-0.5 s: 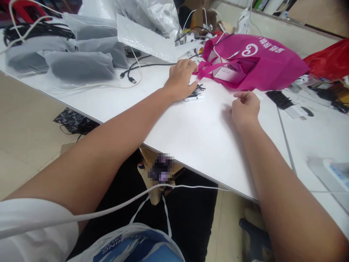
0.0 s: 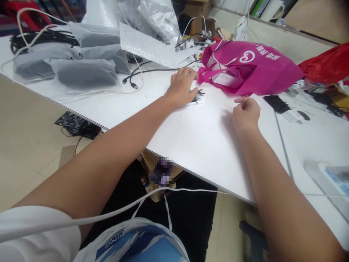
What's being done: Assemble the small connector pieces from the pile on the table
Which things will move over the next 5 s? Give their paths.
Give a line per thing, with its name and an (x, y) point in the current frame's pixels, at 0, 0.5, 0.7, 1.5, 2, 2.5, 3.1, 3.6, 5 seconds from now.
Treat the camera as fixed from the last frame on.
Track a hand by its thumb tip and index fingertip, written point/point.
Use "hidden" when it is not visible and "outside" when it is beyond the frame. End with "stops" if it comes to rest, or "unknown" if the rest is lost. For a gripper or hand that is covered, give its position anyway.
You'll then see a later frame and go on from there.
white tubular connector housing: hidden hidden hidden hidden hidden (205, 100) (198, 86) (199, 98) (211, 82)
left hand: (197, 92)/(202, 83) (197, 92)/(202, 83) (194, 89)/(198, 85) (196, 104)/(197, 103) (198, 105)/(199, 106) (202, 102)/(205, 101) (198, 92)/(197, 95) (197, 104)/(194, 104) (225, 91)/(213, 97)
right hand: (233, 107)/(234, 103) (239, 111)/(236, 105) (239, 111)/(235, 104) (224, 112)/(222, 104) (221, 111)/(220, 104) (220, 110)/(218, 105) (215, 111)/(215, 105) (214, 111)/(213, 106) (205, 98)/(216, 88)

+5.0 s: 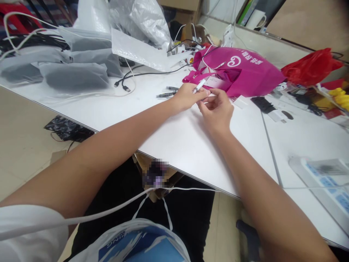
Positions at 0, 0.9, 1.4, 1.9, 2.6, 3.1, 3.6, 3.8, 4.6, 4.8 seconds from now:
white tubular connector housing: (200, 85) (169, 68) (170, 78) (174, 80) (176, 82) (181, 81) (194, 85) (194, 83) (194, 83) (196, 86)
short black connector piece: hidden (206, 107) (195, 104) (198, 103) (196, 104) stops
left hand: (213, 93)/(202, 99) (176, 69)/(173, 72) (174, 83)/(169, 86) (179, 86)/(172, 88) (179, 87)/(174, 90) (183, 87)/(181, 89) (201, 85)/(193, 94) (206, 84)/(196, 92) (203, 82)/(199, 94) (204, 84)/(199, 95)
right hand: (195, 100)/(205, 90) (198, 108)/(200, 108) (196, 103)/(196, 104) (192, 103)/(190, 101) (190, 104)/(185, 106) (193, 100)/(190, 99) (198, 85)/(198, 89) (201, 80)/(202, 85) (204, 78)/(205, 82) (206, 79)/(206, 80)

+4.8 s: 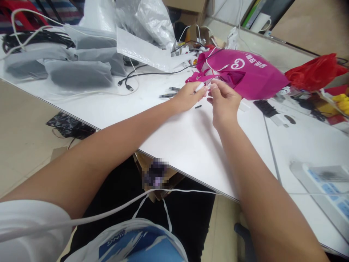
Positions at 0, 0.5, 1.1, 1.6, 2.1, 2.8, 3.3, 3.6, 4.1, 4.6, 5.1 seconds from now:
left hand: (208, 86)/(203, 96) (210, 83)/(205, 95) (214, 86)/(204, 97) (211, 92)/(203, 97) (216, 84)/(206, 97) (211, 90)/(204, 97) (209, 92)/(203, 97) (209, 90)/(202, 97) (209, 86)/(205, 99) (208, 91)/(201, 98) (209, 90)/(203, 101)
right hand: (210, 81)/(209, 82) (210, 80)/(213, 85) (209, 81)/(214, 86) (207, 85)/(212, 89) (212, 80)/(216, 86) (214, 82)/(217, 87) stops

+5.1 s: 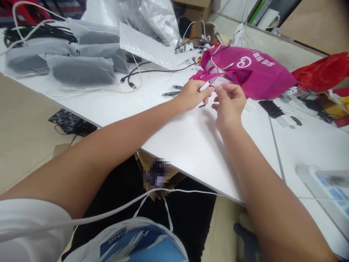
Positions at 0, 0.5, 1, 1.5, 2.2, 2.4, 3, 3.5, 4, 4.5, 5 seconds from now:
right hand: (215, 80)/(221, 88) (213, 80)/(220, 89) (213, 81)/(220, 90) (216, 80)/(220, 88) (216, 80)/(217, 89) (214, 82)/(217, 87) stops

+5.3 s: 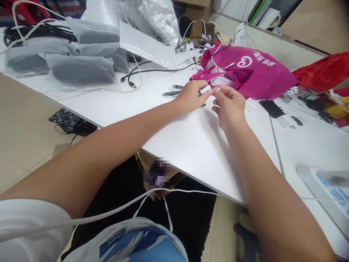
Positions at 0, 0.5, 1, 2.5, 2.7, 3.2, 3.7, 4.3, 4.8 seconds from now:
white tubular connector housing: (205, 90) (205, 91) (205, 94) (206, 93) (205, 93) (205, 91) (206, 90) (206, 89) (202, 82)
thin white insert: (213, 90) (212, 92) (211, 94) (212, 92) (212, 92) (215, 91) (220, 87) (215, 86) (210, 86)
left hand: (213, 93)/(202, 97) (211, 94)/(205, 99) (208, 96)/(208, 97) (208, 97)/(207, 100) (208, 95)/(207, 98) (213, 92)/(205, 98) (222, 82)/(210, 102) (212, 59)/(209, 95) (208, 68)/(201, 85)
right hand: (210, 84)/(214, 88) (208, 88)/(214, 91) (207, 95)/(212, 93) (208, 89)/(212, 91) (210, 89)/(213, 90) (207, 88)/(211, 88) (215, 81)/(220, 78) (205, 87)/(205, 82) (210, 82)/(207, 85)

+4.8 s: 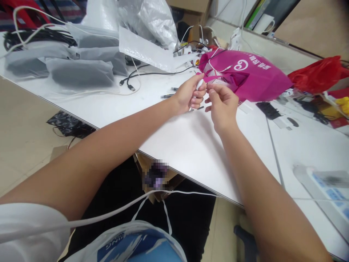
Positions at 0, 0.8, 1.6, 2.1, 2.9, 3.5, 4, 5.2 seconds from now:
white tubular connector housing: (200, 85) (170, 62) (182, 77) (182, 78) (183, 80) (186, 81) (195, 85) hidden
thin white insert: (207, 89) (202, 106) hidden hidden hidden hidden hidden hidden
thin black rod: hidden hidden (185, 104) (187, 108) (189, 102) (202, 91) (216, 86) (216, 87)
left hand: (205, 72)/(198, 88) (177, 51)/(168, 65) (188, 76)/(177, 86) (188, 77)/(178, 85) (191, 76)/(178, 86) (194, 79)/(182, 82) (211, 77)/(194, 92) (221, 90)/(213, 102)
right hand: (207, 85)/(204, 88) (200, 108)/(194, 103) (196, 110)/(185, 105) (195, 109)/(186, 110) (201, 107)/(191, 104) (209, 86)/(206, 86) (227, 77)/(224, 82) (219, 77)/(219, 89)

